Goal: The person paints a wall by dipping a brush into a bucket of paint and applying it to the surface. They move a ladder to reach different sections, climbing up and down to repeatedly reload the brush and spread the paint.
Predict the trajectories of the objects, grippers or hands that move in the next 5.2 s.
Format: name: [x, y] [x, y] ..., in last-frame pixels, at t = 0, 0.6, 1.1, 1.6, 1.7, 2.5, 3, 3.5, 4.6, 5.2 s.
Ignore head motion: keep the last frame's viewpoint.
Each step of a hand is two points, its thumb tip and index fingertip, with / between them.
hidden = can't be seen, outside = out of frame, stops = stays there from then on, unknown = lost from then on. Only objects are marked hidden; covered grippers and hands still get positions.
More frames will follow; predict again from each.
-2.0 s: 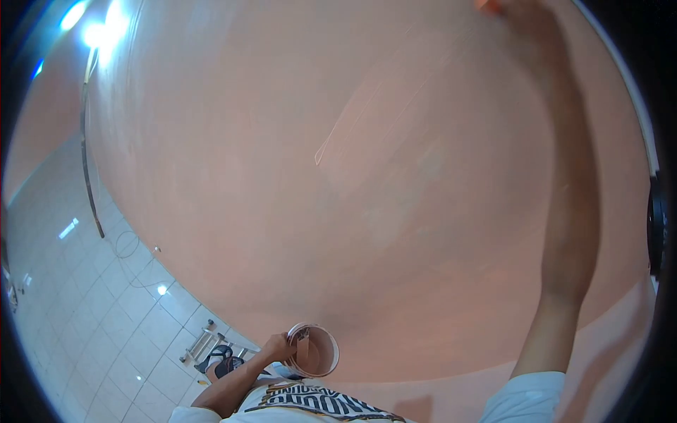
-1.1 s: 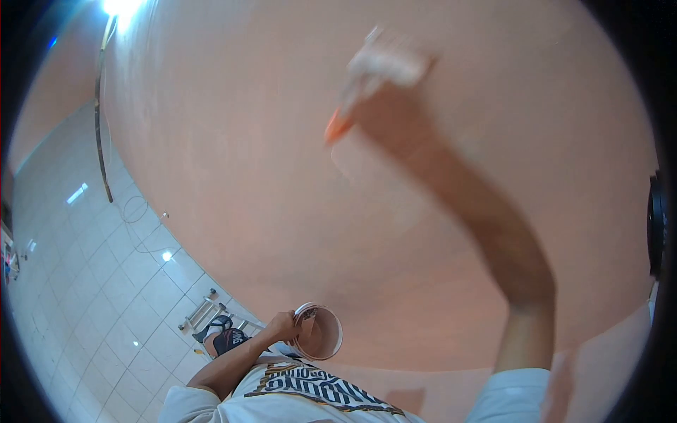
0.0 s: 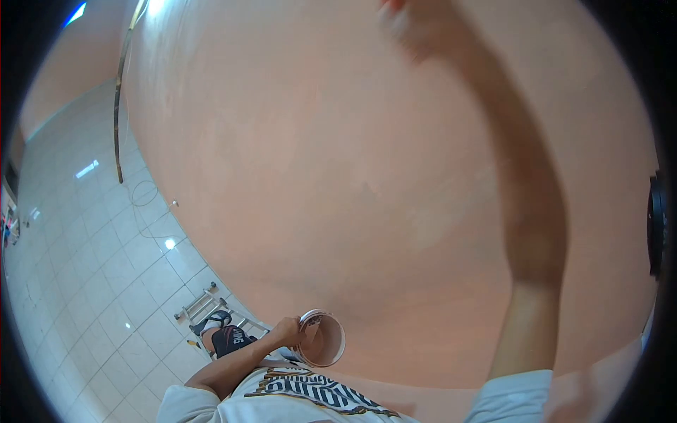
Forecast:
paintbrush with orange handle: [397, 19] [308, 83] outside outside [517, 42] [528, 113] [546, 107] hidden hidden hidden
small white paint bucket: [319, 338] [321, 339] [321, 340] [322, 338] [321, 339] [325, 328] stops
right hand: [385, 7]/[384, 12] [305, 98]/[302, 96] [486, 14]/[477, 15] [565, 16]/[550, 2] [531, 72]/[518, 62] [542, 125]/[531, 120] [556, 123]/[547, 109] unknown

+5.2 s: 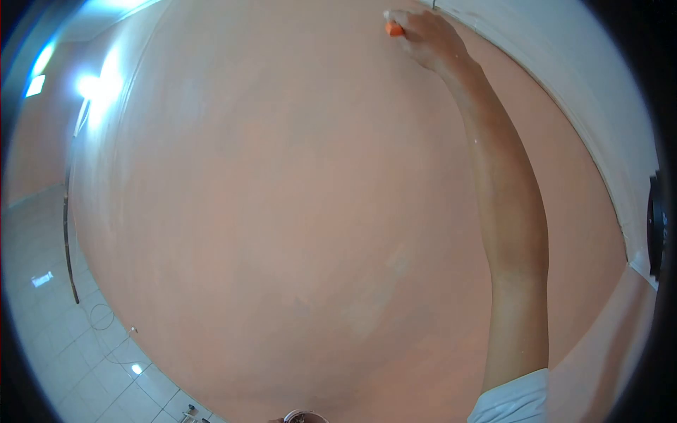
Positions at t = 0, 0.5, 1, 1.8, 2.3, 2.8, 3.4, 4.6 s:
paintbrush with orange handle: [394, 23] [346, 32] [300, 46] [336, 417] outside [321, 421] outside [347, 419]

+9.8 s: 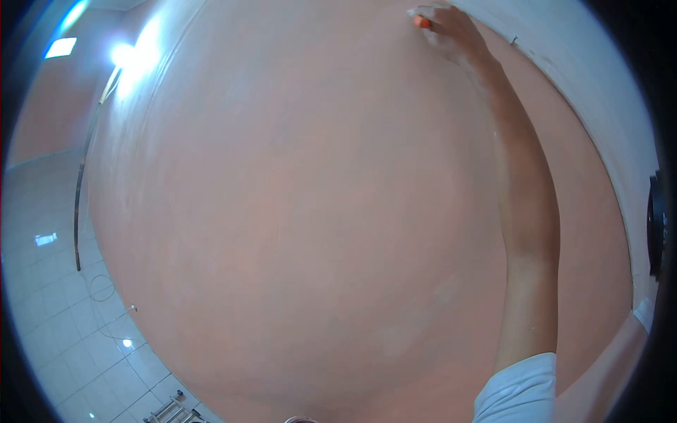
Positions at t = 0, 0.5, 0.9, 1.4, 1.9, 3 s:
paintbrush with orange handle: hidden [424, 24] [357, 157] [460, 61] [323, 252] [482, 59]

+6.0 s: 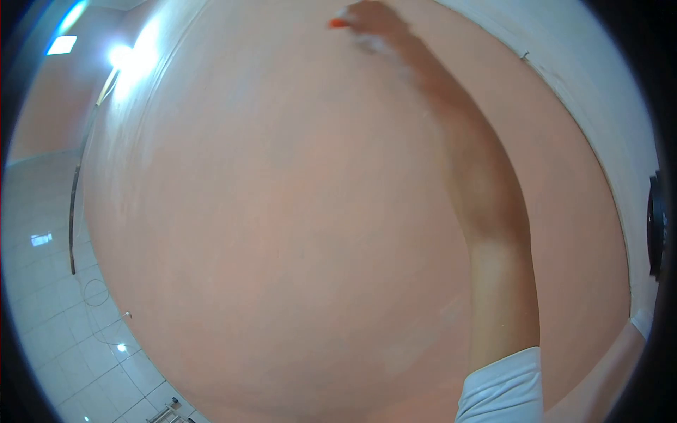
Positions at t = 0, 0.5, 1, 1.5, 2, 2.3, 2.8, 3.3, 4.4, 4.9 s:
paintbrush with orange handle: hidden hidden [288, 76] [222, 232] [233, 202] [240, 183] [412, 7] [332, 87] hidden [244, 339]

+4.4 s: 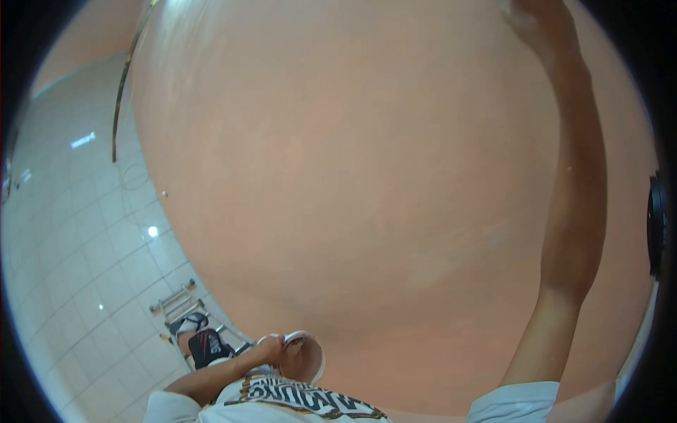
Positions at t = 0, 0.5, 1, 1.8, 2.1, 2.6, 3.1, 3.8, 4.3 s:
paintbrush with orange handle: hidden [273, 203] [368, 176] [338, 274] [449, 276] [371, 308] [467, 282] [363, 358] [325, 369]
right hand: outside [272, 213]/[272, 216] [346, 194]/[361, 174] [326, 294]/[330, 285] [454, 300]/[451, 286] [363, 321]/[363, 314] [445, 299]/[455, 284] [365, 366]/[369, 361] [328, 364]/[329, 366]

